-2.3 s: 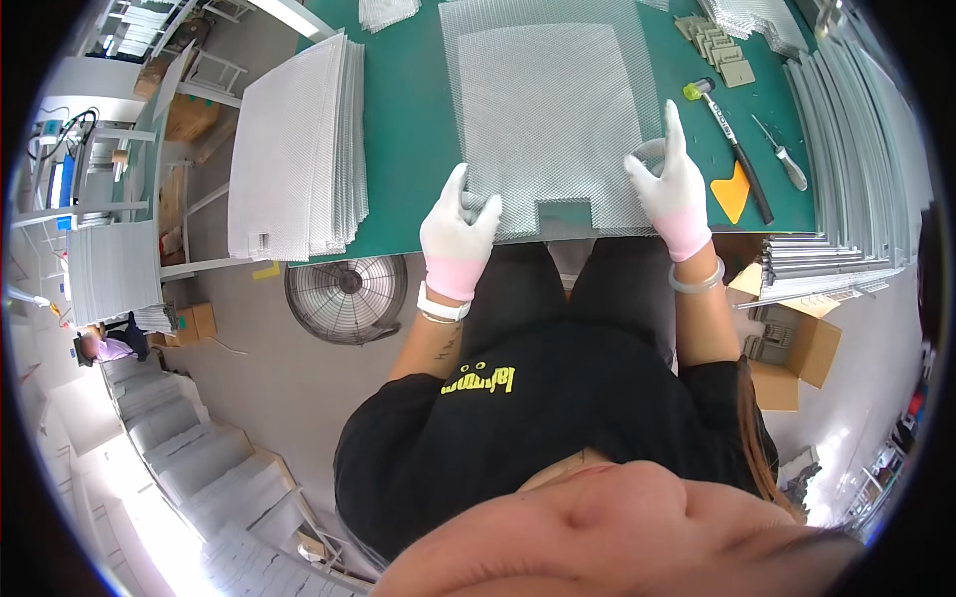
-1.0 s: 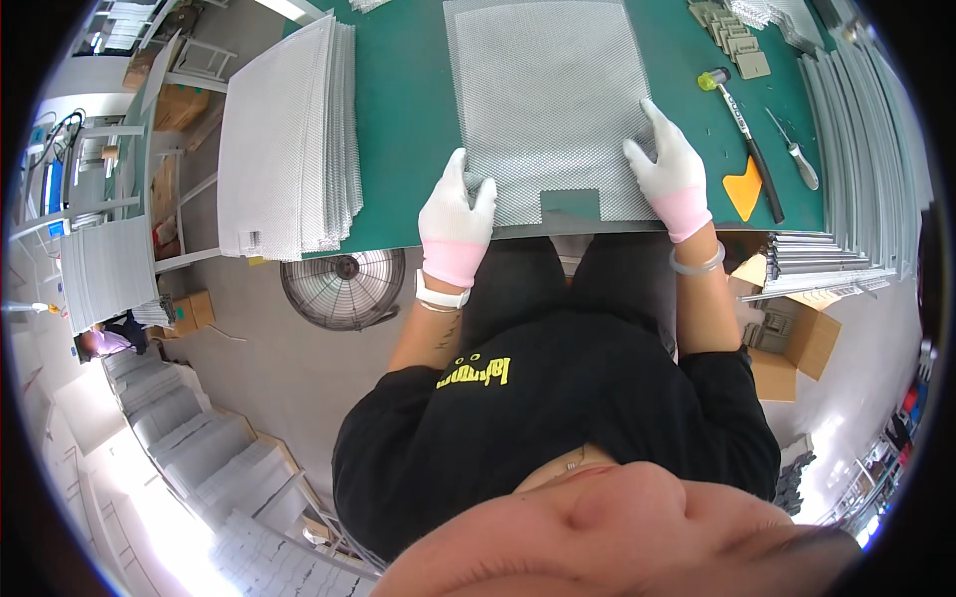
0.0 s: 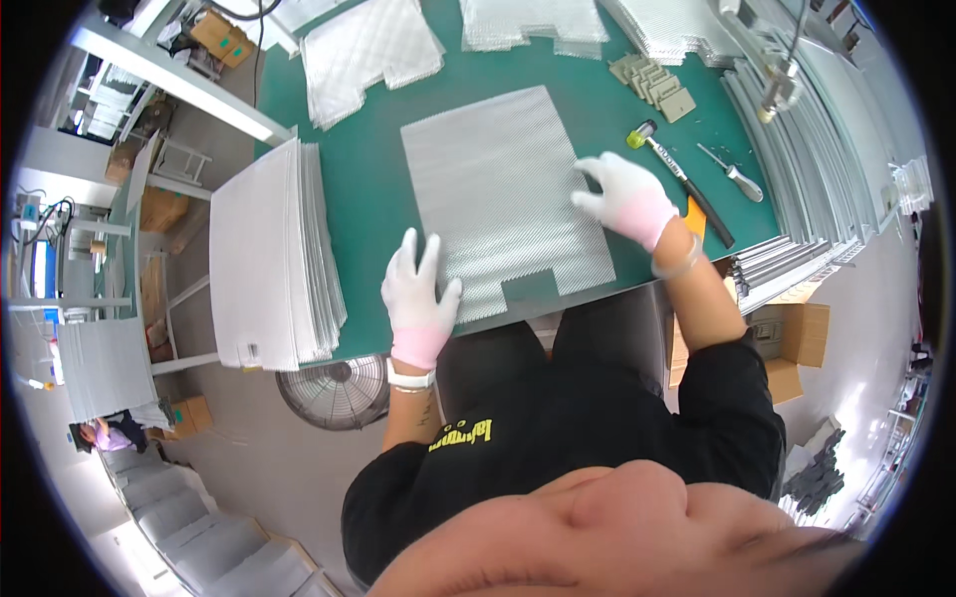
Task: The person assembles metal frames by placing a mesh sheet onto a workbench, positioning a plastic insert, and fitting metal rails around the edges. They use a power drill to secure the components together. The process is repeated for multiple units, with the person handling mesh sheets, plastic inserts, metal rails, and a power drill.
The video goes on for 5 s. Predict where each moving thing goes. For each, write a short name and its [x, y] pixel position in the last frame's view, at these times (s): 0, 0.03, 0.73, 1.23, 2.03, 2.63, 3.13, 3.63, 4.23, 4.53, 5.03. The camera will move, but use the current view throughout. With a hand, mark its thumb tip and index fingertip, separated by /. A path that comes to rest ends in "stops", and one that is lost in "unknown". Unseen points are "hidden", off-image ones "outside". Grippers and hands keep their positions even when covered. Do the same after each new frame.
fine mesh sheet: [530, 18] [530, 18] outside outside outside outside [504, 17] [493, 173] [501, 178] [501, 178] [490, 186]
left hand: [451, 275]/[426, 241] [452, 276]/[433, 239] [455, 258]/[449, 222] [453, 255]/[443, 221] [458, 255]/[450, 220] [461, 254]/[450, 219] [462, 247]/[444, 209] [468, 238]/[403, 204] [474, 235]/[435, 202] [475, 234]/[437, 200] [476, 235]/[459, 200]
right hand: [578, 188]/[585, 162] [579, 165]/[586, 143] [574, 11]/outside [574, 12]/outside [572, 11]/[590, 7] outside [610, 2]/outside [587, 205]/[588, 159] [578, 208]/[581, 163] [578, 210]/[580, 165] [445, 55]/[454, 37]

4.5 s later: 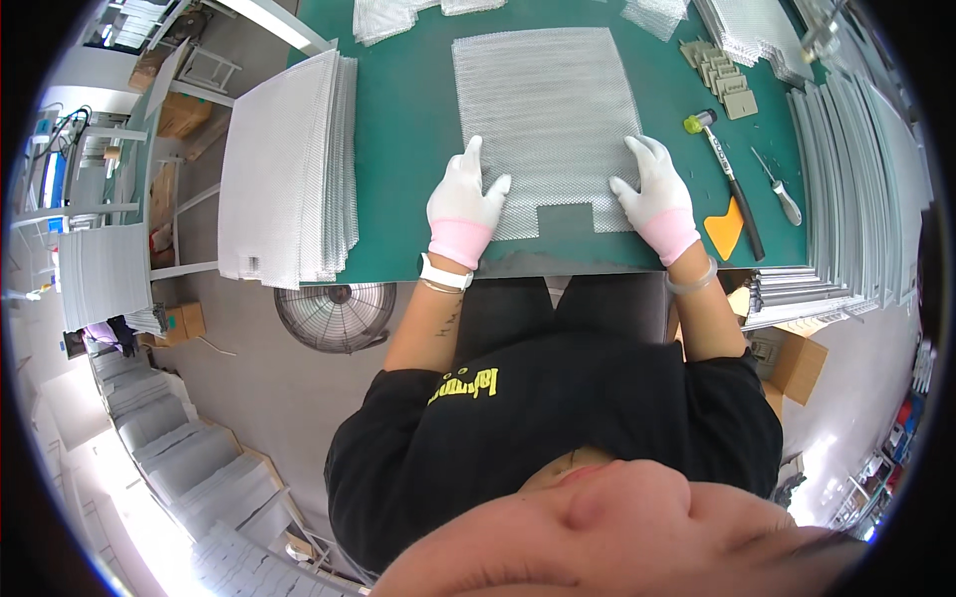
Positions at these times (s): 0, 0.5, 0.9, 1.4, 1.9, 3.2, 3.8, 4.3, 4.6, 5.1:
fine mesh sheet: [391, 15] [391, 15] outside [486, 64] [530, 121] [537, 131] stops
coarse mesh sheet: hidden hidden hidden hidden hidden [753, 22] [753, 22] [755, 5] [770, 7] [892, 140]
loose mesh sheet: hidden hidden hidden hidden hidden hidden hidden [730, 1] outside [748, 79]
left hand: [507, 180]/[475, 138] [508, 182]/[497, 143] [492, 195]/[471, 147] [403, 173]/[414, 138] [492, 215]/[442, 176] [485, 218]/[476, 166] [472, 210]/[444, 159] [487, 219]/[462, 167] [527, 209]/[514, 153] [700, 84]/[736, 117]
right hand: [617, 181]/[630, 138] outside outside [633, 125]/[635, 84] [627, 209]/[630, 179] [722, 32]/[739, 37] [744, 21]/[765, 17] unknown

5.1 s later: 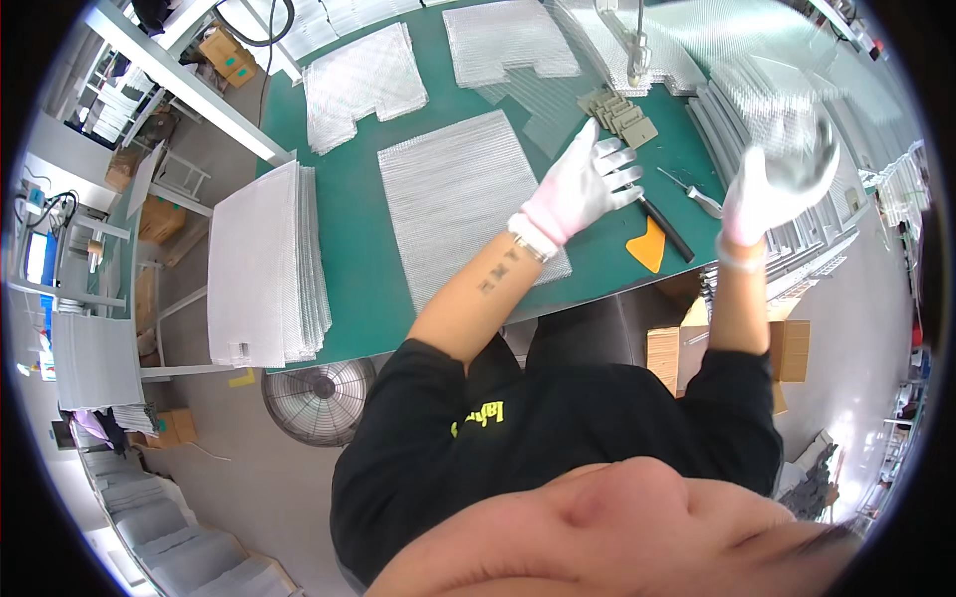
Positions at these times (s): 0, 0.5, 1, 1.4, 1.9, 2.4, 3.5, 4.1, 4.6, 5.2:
coarse mesh sheet: [754, 90] [775, 171] [761, 199] [773, 210] [784, 232] [618, 153] [470, 211] [467, 211] [466, 212] hidden
loose mesh sheet: [550, 93] [550, 93] [550, 93] [585, 114] [592, 63] [493, 29] hidden hidden hidden hidden
left hand: [588, 129]/[630, 146] [687, 152]/[695, 116] [649, 169]/[663, 128] [659, 173]/[674, 135] [672, 203]/[689, 160] [507, 210]/[500, 163] [449, 261]/[407, 224] [448, 257]/[407, 223] stops
right hand: [743, 131]/[824, 130] [699, 279]/[722, 253] [669, 155]/[671, 137] [618, 100]/[644, 80] [629, 46]/[626, 32] [588, 41]/[595, 37] [548, 246]/[563, 196] [544, 240]/[549, 204] [542, 241]/[548, 208] [574, 198]/[573, 181]

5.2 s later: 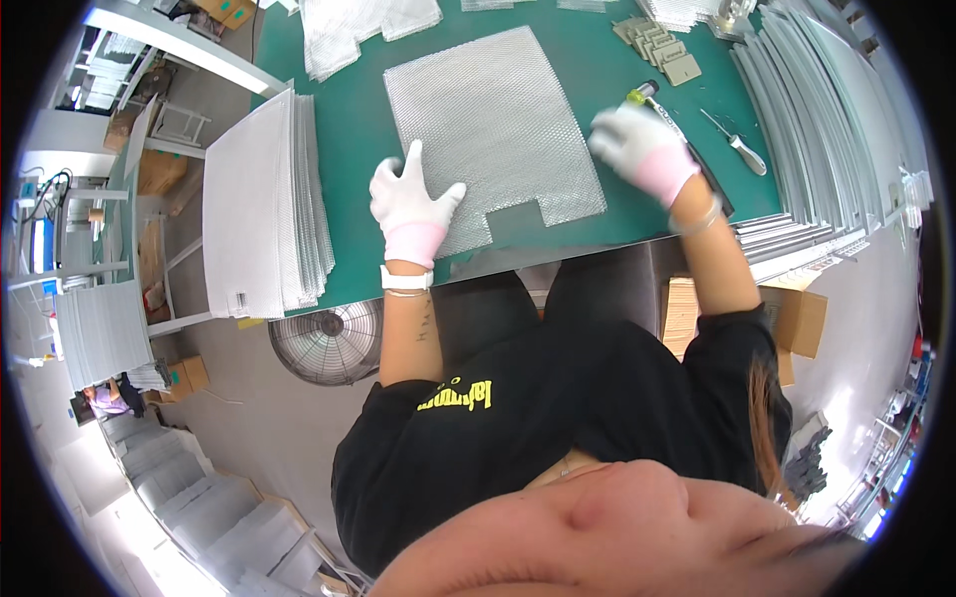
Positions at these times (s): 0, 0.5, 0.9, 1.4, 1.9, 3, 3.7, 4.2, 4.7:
stack of notched mesh sheets: [490, 137] [506, 170] [506, 178] [506, 178] [500, 177] [517, 208] [523, 211] [524, 200] [529, 156]
grey plastic insert: [681, 69] [695, 74] [547, 309] [537, 285] [525, 283] [581, 287] [582, 299] [566, 281] [542, 233]
left hand: [457, 187]/[422, 145] [509, 262]/[495, 227] [492, 279]/[512, 281] [510, 279]/[526, 279] [507, 278]/[528, 277] [578, 257]/[578, 207] [574, 275]/[575, 224] [563, 251]/[576, 211] [533, 201]/[564, 170]
right hand: [607, 129]/[606, 111] [698, 87]/[699, 66] [561, 303]/[551, 293] [543, 282]/[536, 280] [566, 258]/[560, 268] [597, 257]/[583, 258] [590, 267]/[579, 274] [584, 257]/[569, 256] [548, 284]/[545, 267]

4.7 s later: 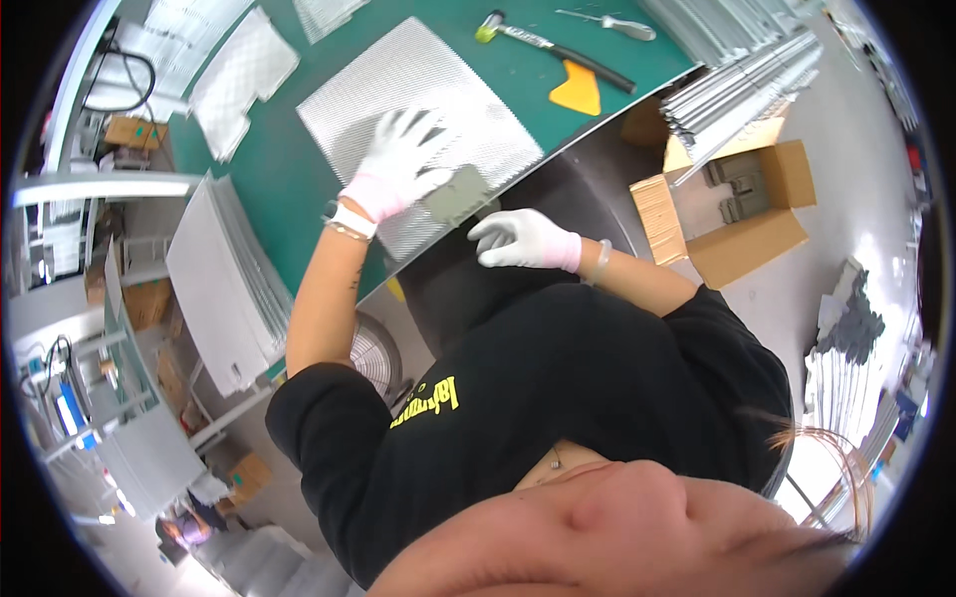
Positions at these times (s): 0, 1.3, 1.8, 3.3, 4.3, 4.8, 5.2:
stack of notched mesh sheets: [418, 134] [404, 112] [404, 112] [363, 101] [373, 111] [361, 127] [351, 85]
grey plastic insert: [459, 196] [441, 172] [441, 172] [386, 152] [411, 158] [407, 169] [428, 164]
bendable metal frame rail: hidden [471, 226] [589, 205] [571, 242] [593, 224] [577, 210] [589, 230]
left hand: [441, 172]/[455, 131] [319, 274]/[351, 250] [421, 283]/[416, 260] [472, 98]/[476, 92] [468, 109]/[488, 95] [333, 216]/[338, 193] [350, 226]/[303, 204]
right hand: [491, 241]/[485, 227] [680, 154]/[662, 148] [543, 7]/[533, 22] [524, 164]/[511, 129] [489, 115]/[474, 98] [465, 105]/[471, 103] [520, 103]/[502, 93]

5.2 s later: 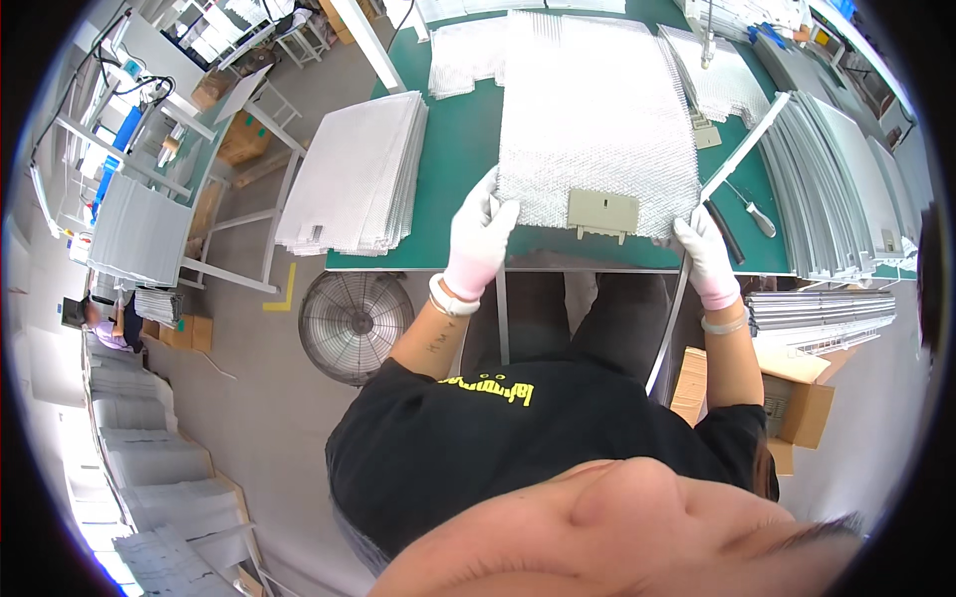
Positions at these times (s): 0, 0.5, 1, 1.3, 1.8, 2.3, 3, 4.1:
stack of notched mesh sheets: [595, 127] [508, 72] outside [591, 9] [579, 11] [585, 36] [571, 99] [589, 237]
grey plastic insert: [602, 212] [523, 216] [590, 94] [591, 103] [585, 104] [579, 144] [574, 192] [568, 184]
bendable metal frame rail: [668, 328] [563, 335] [565, 221] [567, 221] [570, 212] [566, 213] [566, 211] [563, 180]
left hand: [515, 210]/[492, 170] [385, 225]/[394, 214] [468, 100]/[462, 89] [469, 106]/[461, 89] [474, 116]/[472, 98] [488, 135]/[484, 97] [487, 168]/[484, 145] [482, 304]/[522, 292]
right hand: [678, 217]/[668, 205] [641, 192]/[641, 182] [683, 108]/[701, 146] [688, 111]/[692, 119] [677, 112]/[695, 136] [671, 119]/[676, 116] [663, 167]/[662, 151] [723, 302]/[722, 278]

